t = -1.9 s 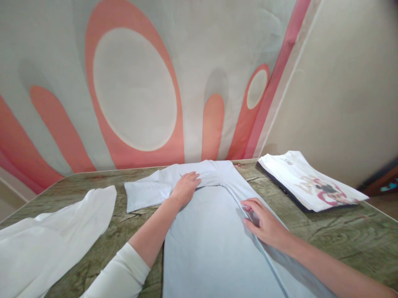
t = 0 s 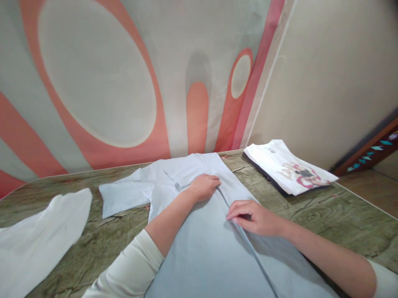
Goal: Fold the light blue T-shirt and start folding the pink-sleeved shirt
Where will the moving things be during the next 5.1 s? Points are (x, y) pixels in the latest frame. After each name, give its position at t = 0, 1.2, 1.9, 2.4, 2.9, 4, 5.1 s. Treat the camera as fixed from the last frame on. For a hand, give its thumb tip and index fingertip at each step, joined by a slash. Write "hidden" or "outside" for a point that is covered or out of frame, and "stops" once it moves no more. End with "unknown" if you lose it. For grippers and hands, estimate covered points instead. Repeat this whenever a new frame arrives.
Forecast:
light blue T-shirt: (204, 217) (206, 221) (201, 220) (202, 215) (203, 220) (203, 223) (201, 228)
left hand: (215, 187)/(221, 186) (237, 210)/(234, 207) (240, 213)/(237, 208) (215, 186)/(215, 177) (209, 182)/(210, 173) (268, 277)/(269, 272) outside
right hand: (235, 216)/(226, 218) (239, 185)/(230, 179) (221, 163)/(220, 157) (222, 184)/(217, 174) (245, 208)/(236, 192) (248, 216)/(237, 201) unknown

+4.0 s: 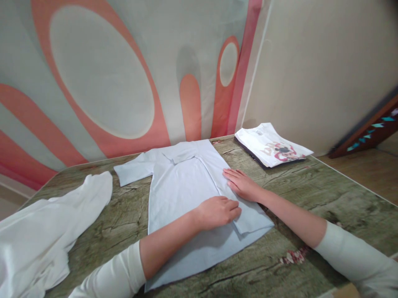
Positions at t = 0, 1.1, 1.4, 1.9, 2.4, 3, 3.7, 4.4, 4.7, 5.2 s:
left hand: (235, 215)/(237, 214) (241, 236)/(249, 231) (241, 238)/(250, 233) (242, 231)/(247, 228) (228, 207)/(225, 190) (230, 212)/(228, 193) (238, 229)/(235, 203) (229, 209)/(224, 192) (231, 210)/(228, 194) (211, 192)/(214, 182)

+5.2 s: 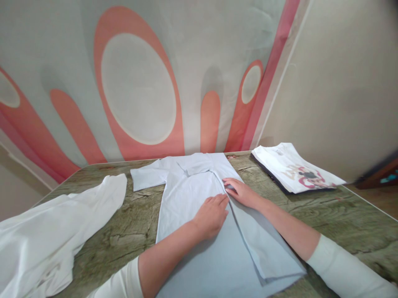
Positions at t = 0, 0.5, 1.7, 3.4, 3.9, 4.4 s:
left hand: (228, 212)/(232, 200) (230, 213)/(231, 199) (229, 210)/(230, 201) (246, 249)/(252, 247) (262, 277)/(257, 275) (264, 272)/(264, 272)
right hand: (228, 190)/(223, 187) (234, 186)/(232, 185) (236, 185)/(235, 186) unknown

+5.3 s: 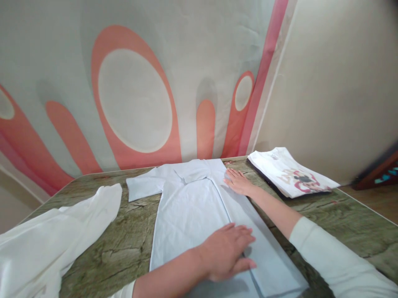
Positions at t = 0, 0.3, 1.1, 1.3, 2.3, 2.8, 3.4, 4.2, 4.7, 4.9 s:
light blue T-shirt: (201, 211) (202, 210) (200, 213) (199, 212) (203, 203) (205, 207) stops
left hand: (257, 271)/(258, 245) (239, 241)/(236, 227) (258, 286)/(254, 267) (254, 284)/(257, 275) (186, 174)/(183, 172) (182, 172)/(180, 167) (205, 189)/(204, 190) (210, 186)/(214, 185) (214, 187)/(215, 188) (216, 190)/(214, 193)
right hand: (225, 181)/(226, 172) (226, 180)/(228, 173) (211, 190)/(212, 178) (206, 193)/(207, 180) (216, 168)/(210, 164) (210, 170)/(210, 165) stops

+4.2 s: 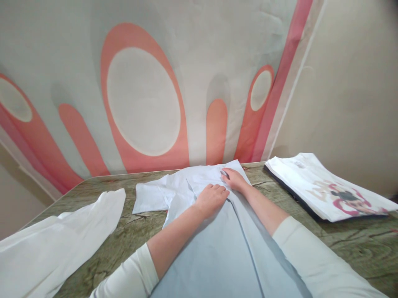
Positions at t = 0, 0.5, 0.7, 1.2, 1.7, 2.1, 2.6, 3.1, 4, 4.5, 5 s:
left hand: (222, 196)/(227, 195) (226, 198)/(227, 199) (229, 202)/(226, 205) (194, 183)/(192, 178) (200, 183)/(198, 175) (196, 188)/(196, 176) (196, 191)/(196, 181) (205, 188)/(203, 176) (219, 202)/(217, 188) (218, 201)/(217, 188) (216, 201)/(214, 187)
right hand: (223, 175)/(221, 169) (223, 175)/(221, 170) (223, 175)/(221, 171) (222, 176)/(220, 172) (222, 176)/(220, 172) (221, 176)/(220, 172) (221, 176)/(220, 170) (218, 179)/(217, 171) (232, 173)/(234, 167) (251, 208)/(254, 192) (242, 197)/(246, 184)

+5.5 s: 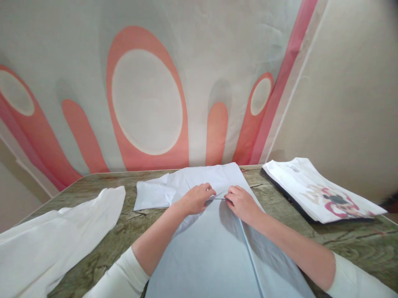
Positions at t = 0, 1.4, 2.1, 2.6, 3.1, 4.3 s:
left hand: (204, 203)/(216, 198) (221, 206)/(221, 202) (188, 186)/(188, 181) (195, 173)/(195, 175) unknown
right hand: (227, 200)/(226, 202) (237, 201)/(231, 199) stops

